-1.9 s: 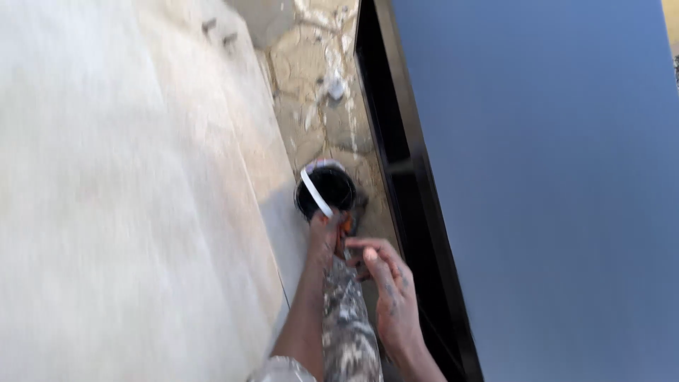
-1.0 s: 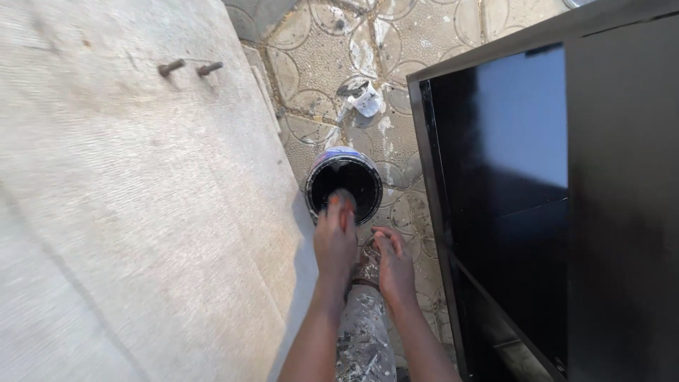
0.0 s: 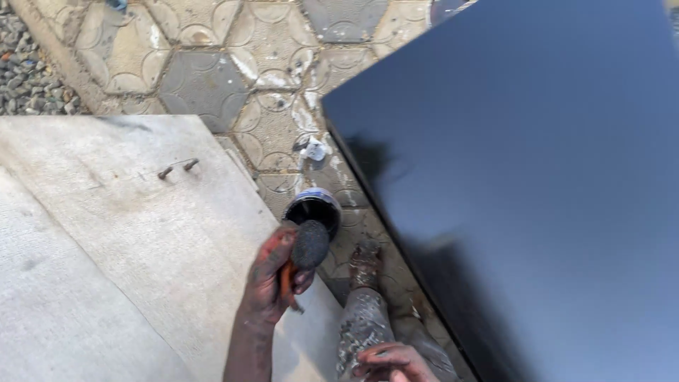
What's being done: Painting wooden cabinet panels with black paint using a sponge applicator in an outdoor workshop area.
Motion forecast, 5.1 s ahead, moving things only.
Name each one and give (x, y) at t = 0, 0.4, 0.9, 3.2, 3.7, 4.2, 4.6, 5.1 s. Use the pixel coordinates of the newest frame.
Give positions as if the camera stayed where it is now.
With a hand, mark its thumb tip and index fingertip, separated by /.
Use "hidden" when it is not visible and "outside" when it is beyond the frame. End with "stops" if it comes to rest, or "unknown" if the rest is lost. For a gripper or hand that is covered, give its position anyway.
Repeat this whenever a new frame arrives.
orange sponge applicator: (304, 255) (491, 252) (500, 319) hidden hidden (303, 273) (316, 257) (329, 243)
left hand: (294, 242)/(300, 237) (495, 249)/(482, 255) (497, 361)/(513, 353) unknown
right hand: (396, 371)/(372, 357) outside/(604, 350) outside/(673, 350) outside outside (328, 300)/(326, 290) (325, 217)/(339, 216) (345, 243)/(344, 243)

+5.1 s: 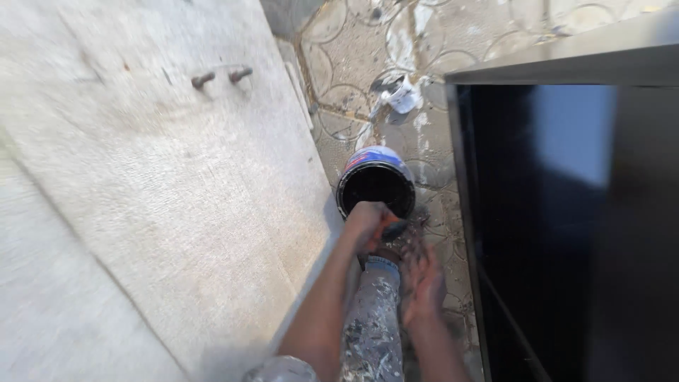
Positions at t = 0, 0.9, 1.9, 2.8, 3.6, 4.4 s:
orange sponge applicator: (393, 228) hidden outside outside outside outside
right hand: (427, 247)/(419, 240) outside unknown

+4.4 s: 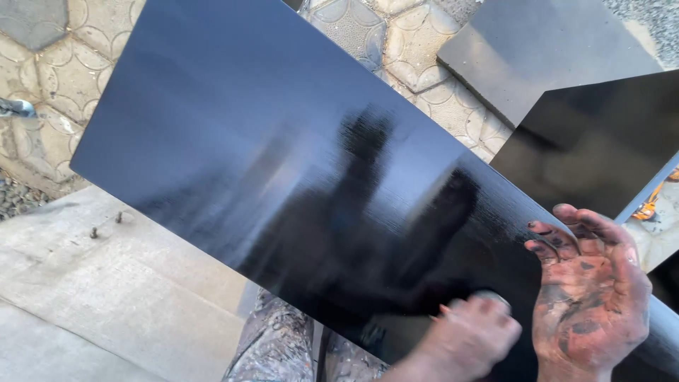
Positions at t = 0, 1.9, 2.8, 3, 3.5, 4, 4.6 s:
orange sponge applicator: (486, 301) outside (141, 245) (326, 343) outside outside outside
left hand: (488, 317)/(492, 313) outside (145, 246)/(152, 246) (333, 365)/(336, 351) outside outside outside
right hand: (627, 250)/(587, 214) (311, 157)/(302, 144) (150, 184)/(154, 175) (219, 262)/(210, 237) outside outside outside

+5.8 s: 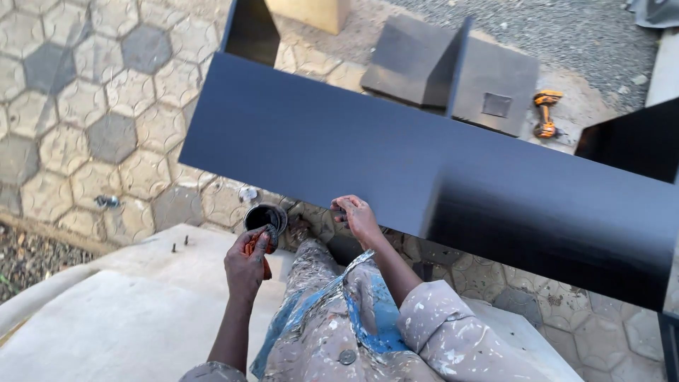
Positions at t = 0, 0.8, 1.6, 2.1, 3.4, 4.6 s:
can of black paint: (264, 221) (264, 221) (263, 224) (213, 208) (138, 74) (66, 23)
orange sponge applicator: (261, 246) (202, 243) (224, 241) (151, 216) (48, 20) outside
left hand: (264, 234)/(263, 234) (194, 234)/(198, 235) (216, 236)/(224, 236) (132, 221)/(148, 214) (42, 8)/(54, 16) outside
right hand: (339, 200)/(332, 203) (242, 228)/(245, 231) (253, 216)/(260, 204) (191, 210)/(197, 213) (115, 60)/(120, 70) outside/(66, 16)

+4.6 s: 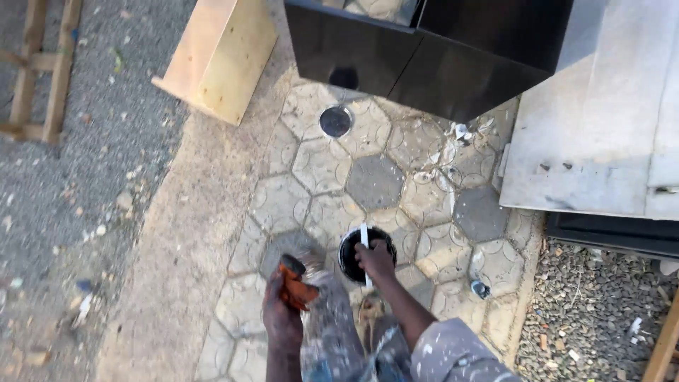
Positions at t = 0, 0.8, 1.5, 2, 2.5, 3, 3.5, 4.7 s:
can of black paint: (367, 254) (317, 188) stops
orange sponge applicator: (295, 282) (215, 96) (270, 35) (285, 26) (281, 23) (294, 75) (286, 41) (265, 5)
black cabinet door: (350, 48) (350, 48) (341, 7) (329, 17) (320, 1) outside outside hidden
left hand: (279, 275)/(287, 268) (217, 71)/(219, 75) (264, 26)/(265, 27) (283, 23)/(281, 22) (279, 19)/(283, 19) (293, 72)/(295, 69) (291, 39)/(294, 41) (270, 3)/(273, 7)
right hand: (358, 245)/(369, 243) (303, 177)/(320, 181) outside outside outside outside outside unknown

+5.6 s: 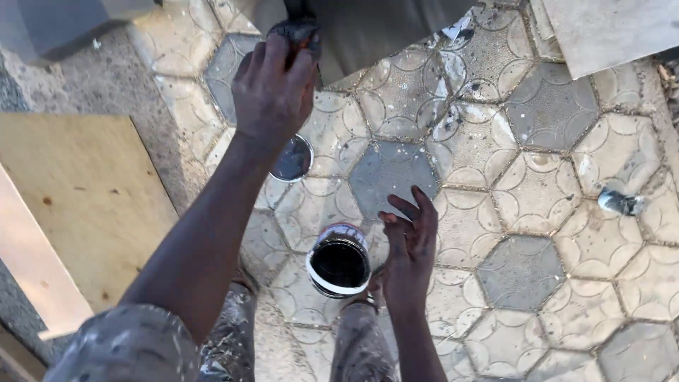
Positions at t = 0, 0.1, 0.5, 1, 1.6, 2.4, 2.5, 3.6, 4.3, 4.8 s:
orange sponge applicator: (299, 45) (307, 64) (297, 61) (322, 91) (313, 23) (204, 187) (122, 85) outside outside outside
black cabinet door: (265, 13) (265, 13) (265, 13) (265, 13) (265, 13) (265, 13) (265, 13) outside (100, 73) (57, 12)
left hand: (306, 56)/(303, 59) (310, 75)/(310, 74) (293, 31)/(296, 31) (318, 99)/(320, 97) (332, 49)/(333, 49) (206, 172)/(200, 153) (121, 67)/(119, 56) outside outside (15, 55)/(39, 62)
right hand: (392, 219)/(413, 191) (424, 231)/(440, 204) (434, 216)/(442, 188) (401, 187)/(411, 170) (374, 170)/(379, 153) (292, 271)/(294, 249) (172, 193)/(183, 173) outside outside (48, 128)/(101, 50)

